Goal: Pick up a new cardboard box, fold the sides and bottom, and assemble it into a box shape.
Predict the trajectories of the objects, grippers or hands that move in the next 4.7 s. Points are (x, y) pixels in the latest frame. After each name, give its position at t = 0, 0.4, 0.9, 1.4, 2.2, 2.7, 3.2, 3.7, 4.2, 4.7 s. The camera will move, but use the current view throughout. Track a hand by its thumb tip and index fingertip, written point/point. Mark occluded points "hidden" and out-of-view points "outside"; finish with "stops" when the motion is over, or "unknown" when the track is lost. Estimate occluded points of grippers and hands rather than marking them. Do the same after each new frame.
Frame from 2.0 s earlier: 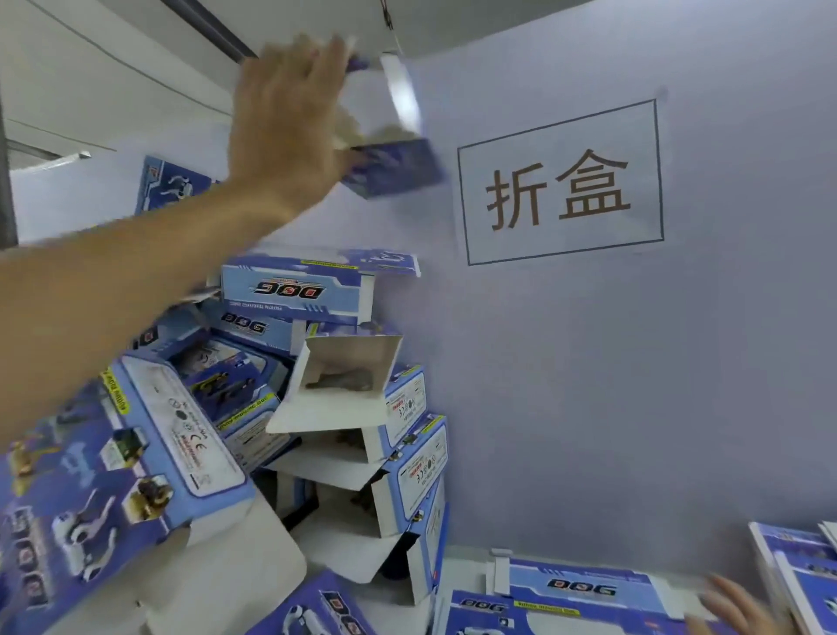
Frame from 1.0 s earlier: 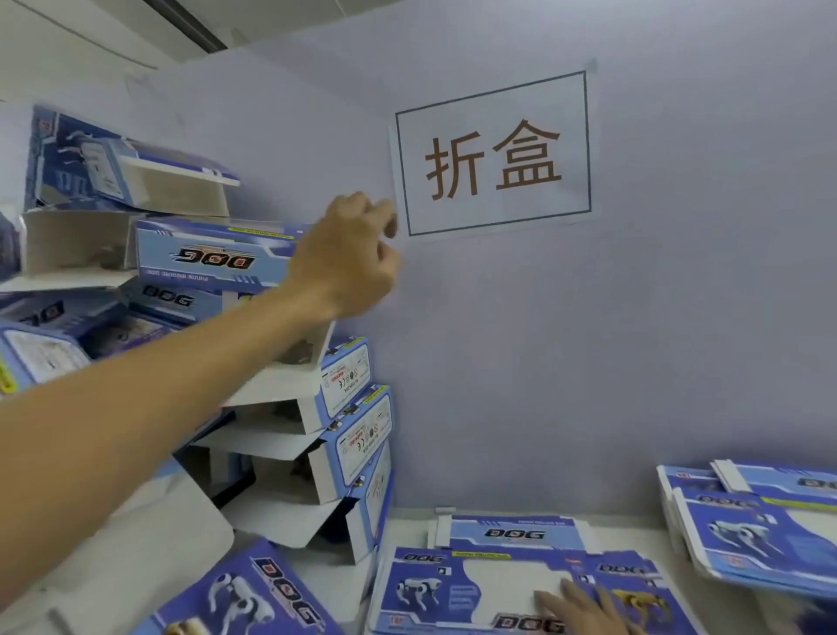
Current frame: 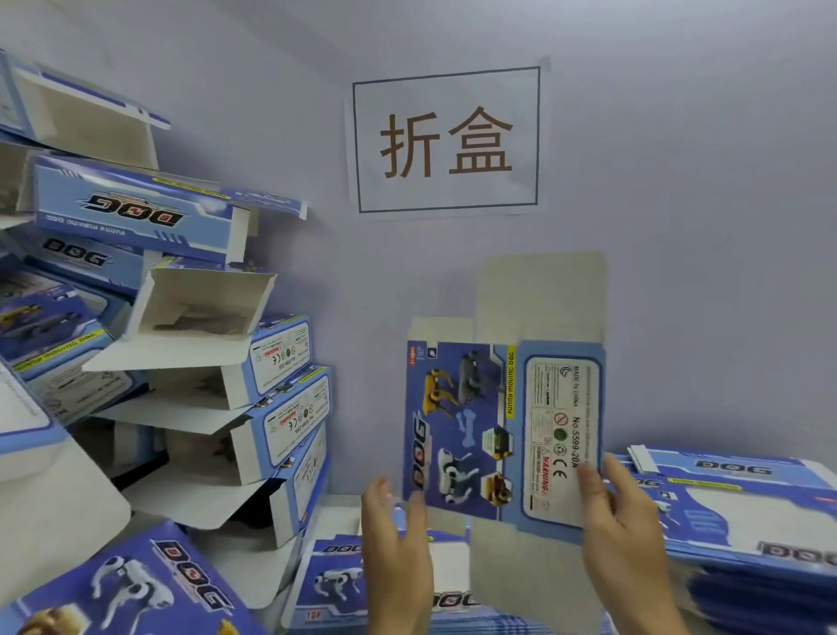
blue robot dog cardboard box: (505, 435) (487, 472) (480, 471) (491, 484) (492, 529) (464, 543) (464, 547) (476, 548) (470, 554) (458, 568)
left hand: (414, 485)/(391, 465) (419, 457)/(417, 487) (431, 463)/(431, 455) (467, 457)/(469, 440) (439, 416)/(461, 402) (416, 410)/(399, 361) (416, 405)/(439, 386) (403, 403)/(441, 396) (413, 394)/(453, 399) (425, 415)/(439, 390)
right hand: (579, 461)/(561, 461) (567, 473)/(555, 473) (541, 470)/(548, 432) (506, 462)/(522, 422) (546, 450)/(583, 398) (520, 451)/(566, 370) (497, 441)/(522, 376) (512, 442)/(519, 375) (543, 392)/(507, 402) (531, 433)/(513, 364)

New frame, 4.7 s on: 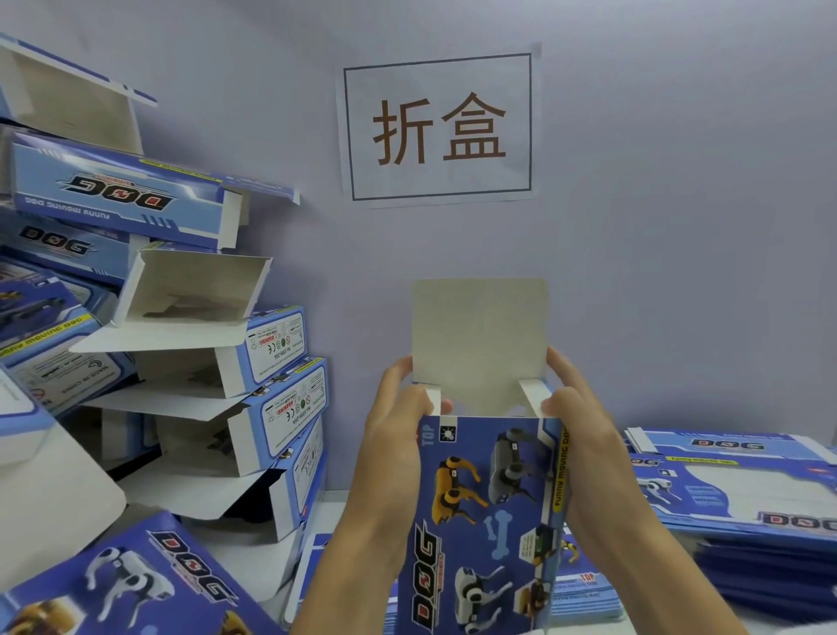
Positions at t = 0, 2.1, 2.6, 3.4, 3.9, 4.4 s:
blue robot dog cardboard box: (487, 524) (487, 591) (496, 603) (503, 581) (498, 477) (489, 499)
right hand: (541, 403)/(520, 337) (513, 465)/(496, 463) (512, 458)/(508, 434) (493, 465)/(478, 430) (541, 391)/(554, 331) (550, 377)/(516, 357)

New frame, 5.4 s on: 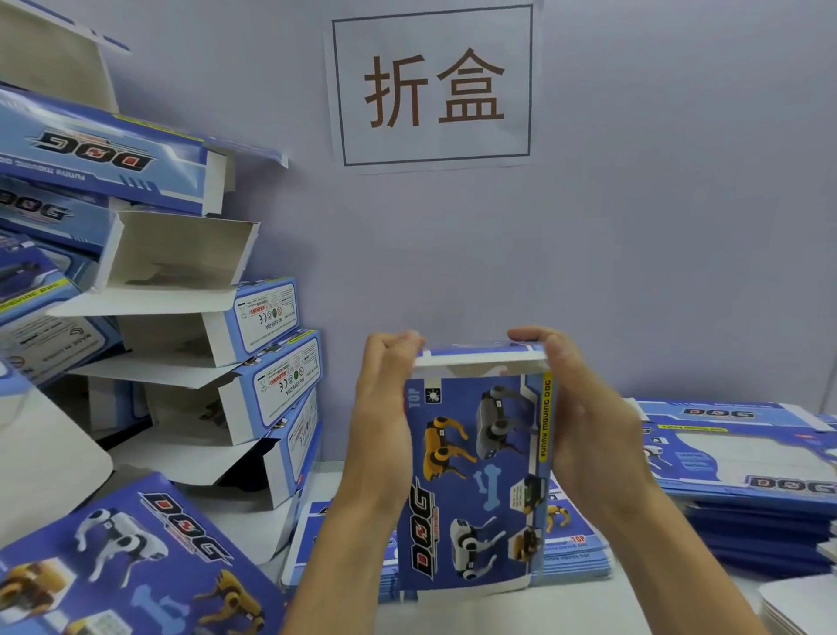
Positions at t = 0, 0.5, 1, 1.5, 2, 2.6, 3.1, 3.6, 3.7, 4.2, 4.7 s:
blue robot dog cardboard box: (476, 471) (476, 473) (470, 475) (471, 474) (472, 474) (432, 367) (522, 345) (473, 503) (482, 501) (477, 529) (497, 538)
left hand: (425, 335)/(432, 348) (426, 345)/(439, 339) (459, 391)/(441, 361) (456, 388)/(445, 368) (454, 383)/(448, 381) (395, 343)/(334, 334) (439, 362)/(425, 366) (410, 369)/(398, 356) (416, 377)/(396, 360) (395, 397)/(428, 421) (428, 418)/(426, 383)
right hand: (549, 345)/(504, 339) (525, 361)/(512, 348) (515, 385)/(509, 368) (503, 397)/(515, 385) (525, 379)/(514, 377) (518, 349)/(491, 350) (559, 339)/(556, 342) (488, 442)/(488, 371) (487, 422)/(519, 341) (481, 428)/(477, 399) (510, 417)/(507, 389)

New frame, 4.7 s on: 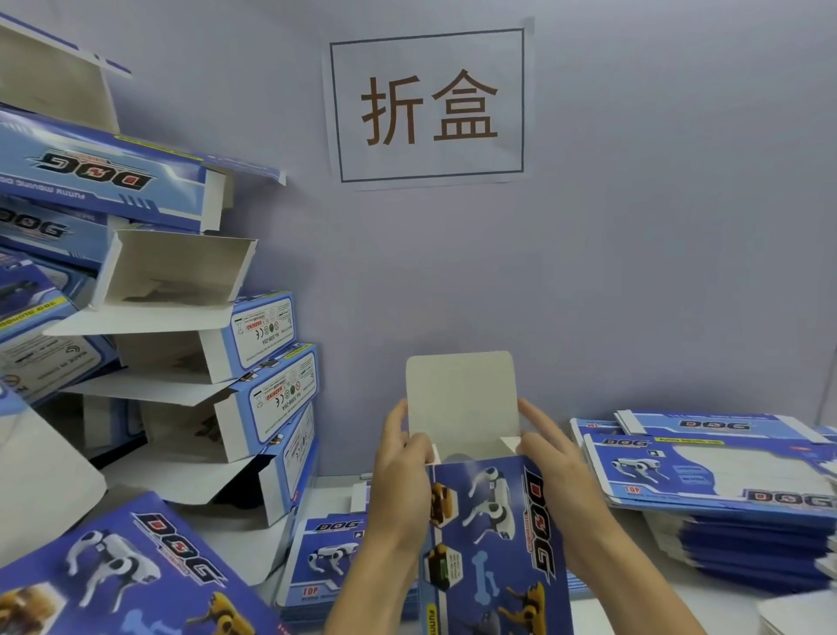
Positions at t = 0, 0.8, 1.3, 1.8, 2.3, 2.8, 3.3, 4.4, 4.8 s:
blue robot dog cardboard box: (494, 556) (486, 559) (487, 554) (515, 561) (521, 569) (519, 554) (486, 505) (468, 547) (467, 545)
left hand: (424, 433)/(422, 398) (394, 436)/(424, 442) (383, 409)/(383, 380) (418, 428)/(423, 413) (443, 432)/(440, 412) (420, 423)/(418, 410) (393, 371)/(387, 366) (386, 432)/(412, 446) (414, 428)/(422, 425)
right hand: (506, 432)/(503, 404) (523, 428)/(507, 447) (484, 445)/(510, 382) (548, 462)/(474, 465) (503, 431)/(488, 404) (515, 422)/(489, 411) (516, 399)/(511, 361) (503, 430)/(494, 444) (483, 433)/(487, 429)

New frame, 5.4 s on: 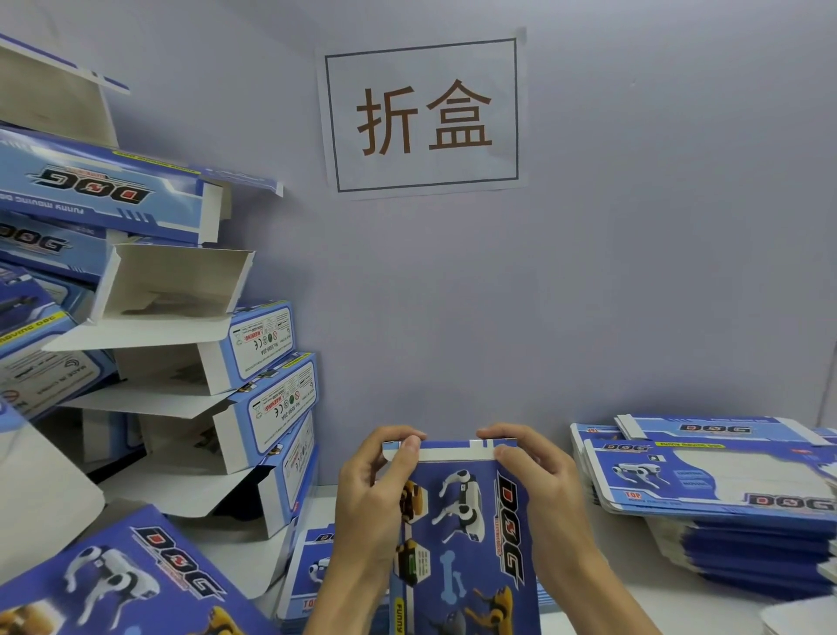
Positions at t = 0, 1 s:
blue robot dog cardboard box: (463, 553) (488, 451)
left hand: (411, 439)/(421, 439) (385, 399)/(424, 415)
right hand: (493, 449)/(481, 445) (588, 463)/(574, 452)

